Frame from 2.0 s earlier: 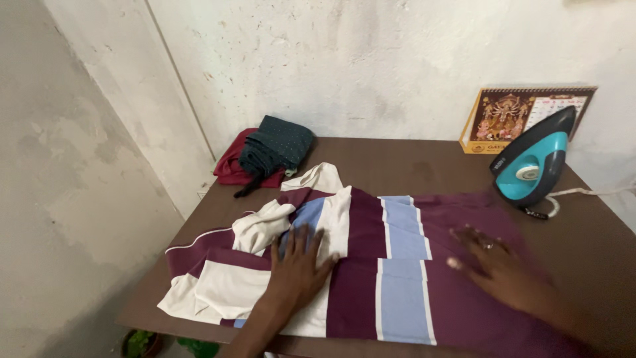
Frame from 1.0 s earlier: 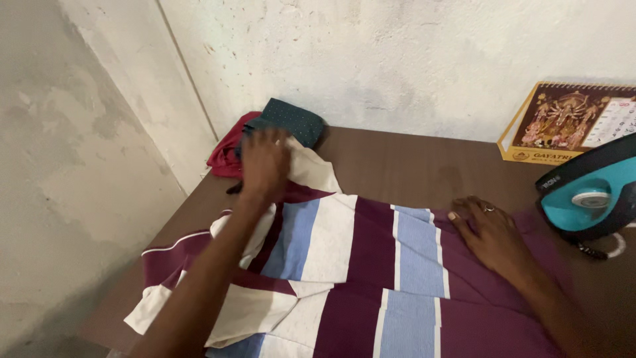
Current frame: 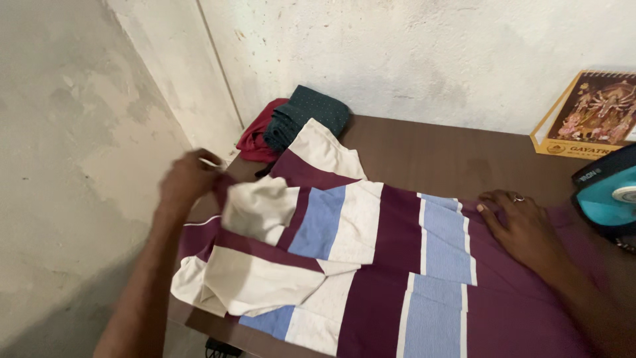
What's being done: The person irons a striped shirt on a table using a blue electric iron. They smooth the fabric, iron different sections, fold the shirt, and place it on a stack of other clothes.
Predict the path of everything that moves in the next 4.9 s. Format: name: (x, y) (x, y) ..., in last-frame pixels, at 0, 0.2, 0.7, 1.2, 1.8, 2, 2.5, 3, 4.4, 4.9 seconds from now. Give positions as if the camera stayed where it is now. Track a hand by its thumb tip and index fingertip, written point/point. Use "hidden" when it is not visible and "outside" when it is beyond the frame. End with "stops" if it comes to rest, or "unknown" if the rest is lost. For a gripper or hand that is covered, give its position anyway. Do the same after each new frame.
maroon, white and blue striped shirt: (383, 265) (385, 264) (391, 259) (396, 270) (389, 252) (391, 250) (391, 249) (383, 259) stops
blue and grey electric iron: (610, 193) (610, 193) (610, 193) (610, 193) (610, 193) (610, 193) (635, 168) (580, 184) (470, 230) (486, 248)
left hand: (219, 174)/(215, 165) (204, 170)/(192, 162) (335, 177)/(325, 169) (336, 174)/(335, 167) (350, 183)/(346, 177) (349, 181)/(340, 183) (348, 181)/(339, 181) (349, 188)/(342, 184) (348, 195)/(343, 184) (347, 197)/(344, 185)
right hand: (482, 210)/(485, 198) (484, 209)/(487, 198) (486, 211)/(490, 202) (530, 207)/(533, 196) (528, 204)/(532, 196) (609, 193)/outside (625, 189)/outside (591, 196)/(617, 180) (443, 231)/(453, 194) (455, 245)/(462, 211)

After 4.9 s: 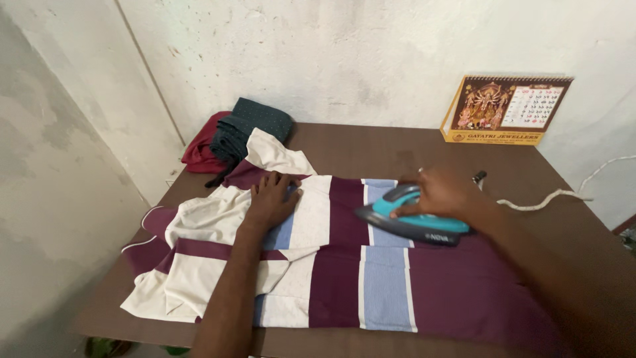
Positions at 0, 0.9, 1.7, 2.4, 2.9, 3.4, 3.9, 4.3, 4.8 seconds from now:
blue and grey electric iron: (417, 219) (445, 220) (444, 206) (450, 219) (446, 202) (448, 206) (462, 204) stops
right hand: (394, 220)/(396, 192) (422, 216)/(428, 190) (417, 182)/(428, 175) (430, 215)/(431, 197) (419, 188)/(435, 167) (424, 194)/(436, 173) (436, 193)/(446, 177) (439, 200)/(449, 176) (438, 202)/(445, 178)

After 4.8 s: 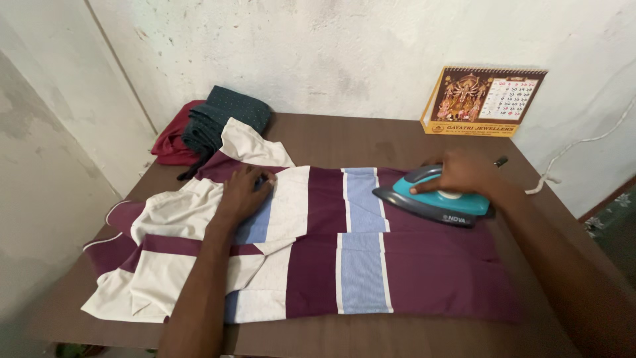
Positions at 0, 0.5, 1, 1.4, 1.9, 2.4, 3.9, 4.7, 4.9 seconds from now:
maroon, white and blue striped shirt: (318, 235) (318, 235) (318, 235) (318, 235) (318, 235) (318, 235) (313, 239) (307, 233) (304, 230)
blue and grey electric iron: (437, 198) (438, 196) (422, 200) (407, 197) (385, 196) (371, 197) (295, 209) (261, 211) (253, 201)
left hand: (272, 184)/(269, 179) (271, 184)/(269, 175) (274, 185)/(273, 178) (276, 186)/(274, 178) (275, 186)/(275, 177) (276, 186)/(273, 178) (194, 185)/(171, 176) (175, 168)/(160, 171) (162, 175)/(158, 191)
right hand: (415, 193)/(423, 170) (419, 196)/(420, 173) (402, 199)/(410, 179) (385, 199)/(388, 178) (363, 198)/(372, 176) (350, 198)/(355, 174) (273, 214)/(269, 182) (232, 212)/(238, 173) (218, 192)/(237, 165)

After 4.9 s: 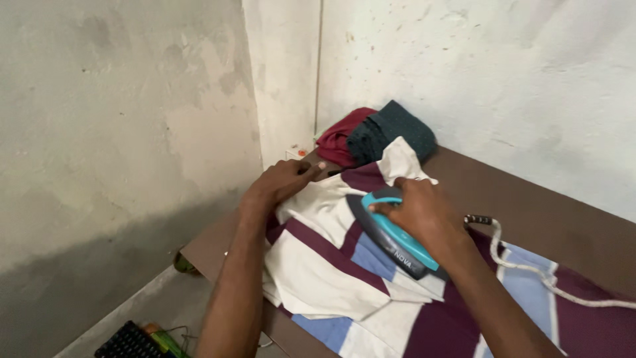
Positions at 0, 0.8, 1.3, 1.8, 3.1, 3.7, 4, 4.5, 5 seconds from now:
maroon, white and blue striped shirt: (452, 303) (443, 295) (448, 293) (452, 299) (456, 305) (448, 304) (452, 307) stops
blue and grey electric iron: (396, 235) (387, 236) (382, 225) (382, 241) (409, 242) (423, 236) (443, 270) (464, 278) (465, 249)
left hand: (323, 170)/(309, 181) (305, 172)/(288, 172) (324, 184)/(326, 182) (324, 181)/(325, 177) (343, 183)/(340, 177) (349, 192)/(347, 184) stops
right hand: (369, 210)/(393, 191) (359, 228)/(381, 197) (356, 215)/(373, 186) (358, 235)/(375, 200) (385, 233)/(407, 203) (400, 227)/(420, 199) (418, 262)/(439, 230) (437, 268)/(456, 236) (438, 235)/(455, 212)

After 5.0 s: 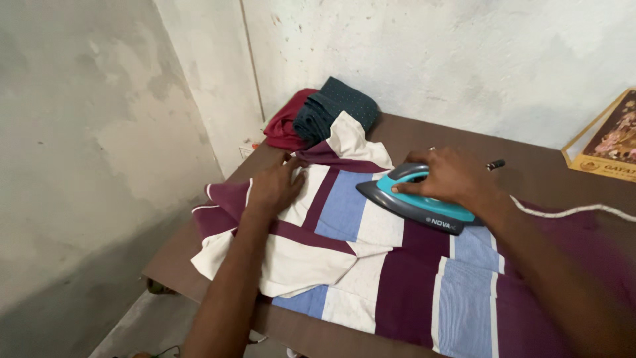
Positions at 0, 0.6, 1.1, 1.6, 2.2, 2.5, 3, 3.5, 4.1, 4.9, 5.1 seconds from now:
maroon, white and blue striped shirt: (417, 253) (408, 251) (415, 257) (416, 256) (414, 255) (414, 254) (407, 249) (408, 256) (405, 261) stops
blue and grey electric iron: (421, 199) (438, 231) (439, 213) (439, 209) (459, 231) (464, 211) (481, 236) (492, 235) (494, 234) (514, 238) (508, 230)
left hand: (304, 173)/(303, 164) (320, 178)/(320, 169) (328, 200)/(327, 190) (313, 181)/(311, 175) (324, 195)/(312, 177) (284, 172)/(281, 155) (298, 180)/(297, 169) (343, 171)/(339, 166) (399, 213)/(386, 186) stops
right hand: (395, 192)/(408, 167) (415, 225)/(434, 190) (413, 202)/(430, 177) (414, 201)/(432, 176) (433, 220)/(453, 198) (435, 194)/(455, 174) (454, 222)/(472, 195) (464, 221)/(482, 194) (469, 220)/(487, 192) (485, 224)/(509, 193) (487, 219)/(510, 191)

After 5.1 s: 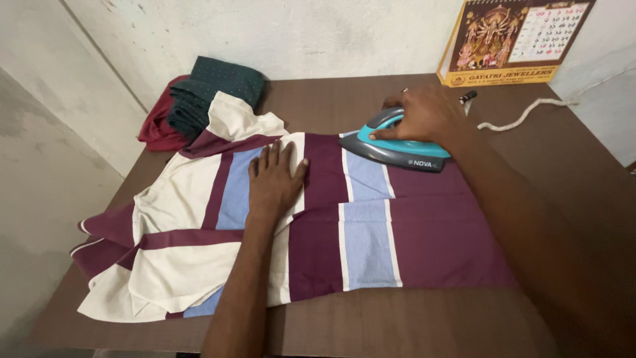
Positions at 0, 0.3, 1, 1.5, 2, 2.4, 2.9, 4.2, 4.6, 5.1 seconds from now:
blue and grey electric iron: (397, 145) (403, 153) (413, 154) (414, 163) (414, 161) (409, 150) (413, 170) (430, 170) (433, 150) (432, 155)
right hand: (376, 142)/(392, 109) (379, 151)/(390, 118) (384, 145)/(406, 115) (388, 141)/(413, 128) (396, 123)/(420, 133) (398, 109)/(418, 116) (404, 139)/(414, 127) (424, 135)/(436, 126) (428, 112)/(441, 108) (426, 116)/(438, 116)

